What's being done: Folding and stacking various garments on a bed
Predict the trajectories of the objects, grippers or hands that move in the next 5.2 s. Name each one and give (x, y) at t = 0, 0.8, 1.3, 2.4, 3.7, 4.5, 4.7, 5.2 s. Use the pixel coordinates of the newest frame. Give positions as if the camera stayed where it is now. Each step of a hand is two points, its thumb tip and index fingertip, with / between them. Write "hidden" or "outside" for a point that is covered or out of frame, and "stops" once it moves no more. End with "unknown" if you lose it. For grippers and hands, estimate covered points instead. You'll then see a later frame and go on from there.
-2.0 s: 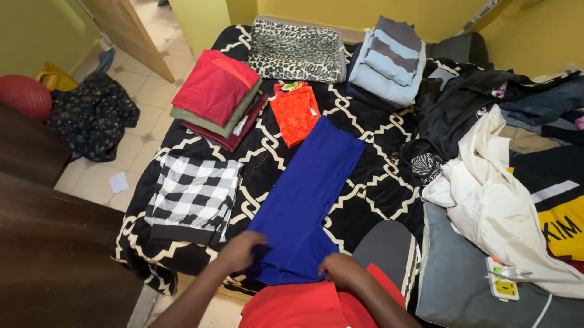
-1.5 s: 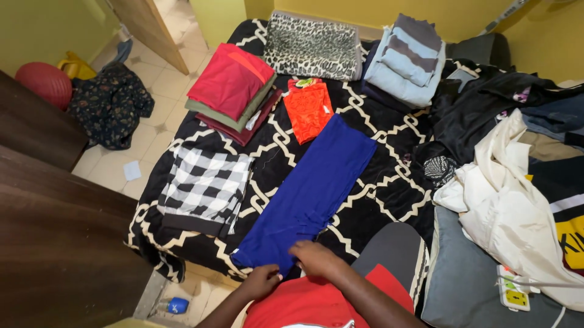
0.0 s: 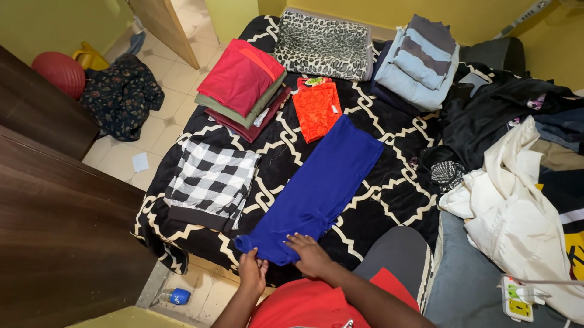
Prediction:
royal blue garment: (313, 191) (325, 190) (325, 189) (320, 191) (312, 215) (323, 210) (318, 210) (315, 208)
left hand: (256, 249)/(255, 250) (289, 218)/(284, 210) (292, 205)/(285, 197) (260, 217)/(260, 216) (270, 202)/(283, 201) (303, 198)/(302, 184) (297, 205)/(290, 198) (294, 207)/(284, 203)
right hand: (297, 262)/(284, 242) (330, 220)/(339, 224) (317, 226)/(325, 218) (314, 226)/(310, 225) (311, 236)/(305, 225) (343, 215)/(351, 208) (333, 222)/(352, 221) (323, 219)/(326, 216)

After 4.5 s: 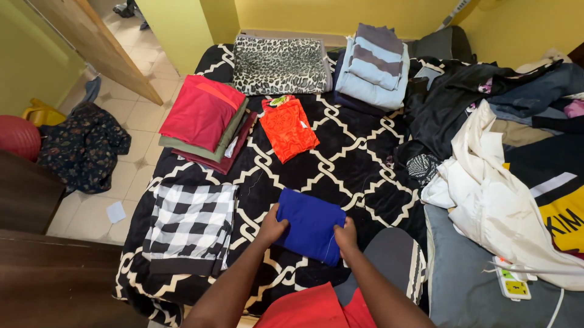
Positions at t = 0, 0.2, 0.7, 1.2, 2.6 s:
royal blue garment: (310, 226) (306, 226) (302, 225) (298, 245) (202, 108)
left hand: (288, 219)/(284, 205) (284, 226)/(276, 219) (282, 229)/(271, 227) (276, 237)/(285, 243) (195, 128)/(187, 127)
right hand: (332, 226)/(338, 218) (323, 235)/(342, 229) (313, 236)/(315, 231) (319, 250)/(312, 246) (333, 229)/(331, 228)

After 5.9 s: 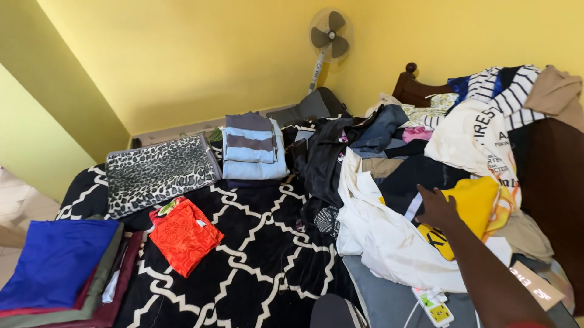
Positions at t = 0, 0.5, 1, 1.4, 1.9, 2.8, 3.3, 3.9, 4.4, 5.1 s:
yellow, black and white jersey: (459, 208) (459, 192) (434, 134) outside outside outside outside outside outside outside
right hand: (417, 217)/(418, 186) (482, 170)/(489, 165) (469, 45)/(484, 27) (416, 235)/(390, 205) outside outside/(229, 314) outside (260, 308)/(263, 289) (282, 291)/(274, 267) (333, 255)/(318, 248)

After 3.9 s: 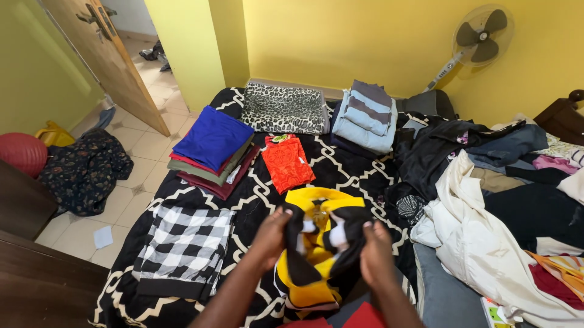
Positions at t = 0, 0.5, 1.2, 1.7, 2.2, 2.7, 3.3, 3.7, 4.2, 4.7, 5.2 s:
yellow, black and white jersey: (321, 246) (320, 241) (334, 222) (317, 272) (314, 264) (316, 266) (311, 270) (315, 271) (311, 236) (315, 233) (303, 215)
left hand: (292, 210)/(300, 209) (258, 212)/(264, 194) (227, 177)/(241, 175) (266, 210)/(271, 209) (300, 229)/(308, 220) (310, 233)/(314, 217) (308, 237)/(305, 214) (315, 229)/(322, 221) (327, 181)/(334, 160) (327, 183)/(332, 155) (325, 149)/(327, 122)
right hand: (367, 223)/(367, 216) (386, 222)/(386, 202) (458, 205)/(445, 196) (385, 221)/(381, 226) (326, 230)/(322, 219) (321, 239)/(317, 224) (337, 245)/(323, 223) (344, 240)/(327, 222) (356, 204)/(359, 179) (342, 212)/(354, 196) (328, 225)/(325, 199)

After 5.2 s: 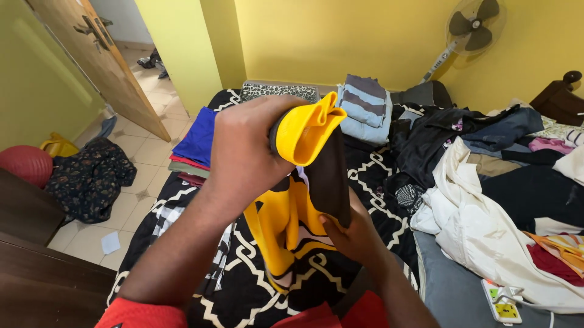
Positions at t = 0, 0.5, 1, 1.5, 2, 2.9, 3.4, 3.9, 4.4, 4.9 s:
yellow, black and white jersey: (297, 200) (267, 205) (281, 187) (309, 167) (348, 110) (300, 241) (297, 237) stops
left hand: (311, 134)/(310, 107) (269, 122)/(260, 109) (214, 120)/(200, 124) (261, 87)/(253, 80) (283, 32)/(276, 22) outside/(281, 304) (281, 321)/(283, 322) (280, 323)/(283, 321) outside (244, 316)/outside
right hand: (323, 212)/(319, 187) (334, 219)/(340, 209) (421, 166)/(424, 149) (472, 145)/(469, 129) (549, 110)/(561, 91) (347, 324)/outside (282, 281)/(273, 276) (305, 276)/(305, 272) (294, 247)/(304, 239) (305, 254)/(315, 239)

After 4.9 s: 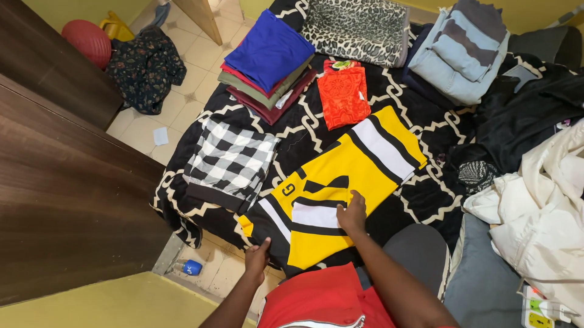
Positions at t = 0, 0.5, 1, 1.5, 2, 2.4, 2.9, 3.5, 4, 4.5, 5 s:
yellow, black and white jersey: (333, 187) (330, 188) (332, 188) (336, 189) (348, 188) (343, 208) (350, 199) (354, 193) (355, 194) (354, 191) (344, 194)
left hand: (268, 240)/(261, 250) (269, 249)/(267, 248) (269, 239)/(267, 236) (275, 234)/(271, 226) (279, 222)/(270, 205) (305, 203)/(317, 208) (309, 203)/(314, 213) (316, 200)/(315, 196) (309, 209)/(304, 205) (303, 215)/(296, 214) (294, 216)/(293, 200)
right hand: (339, 204)/(353, 192) (327, 198)/(347, 197) (338, 192)/(344, 184) (282, 264)/(285, 222) (307, 249)/(299, 243) (321, 278)/(320, 282) (371, 198)/(366, 190) (354, 237)/(369, 229) (367, 230)/(378, 231) (335, 235)/(342, 219) (334, 243)/(321, 229)

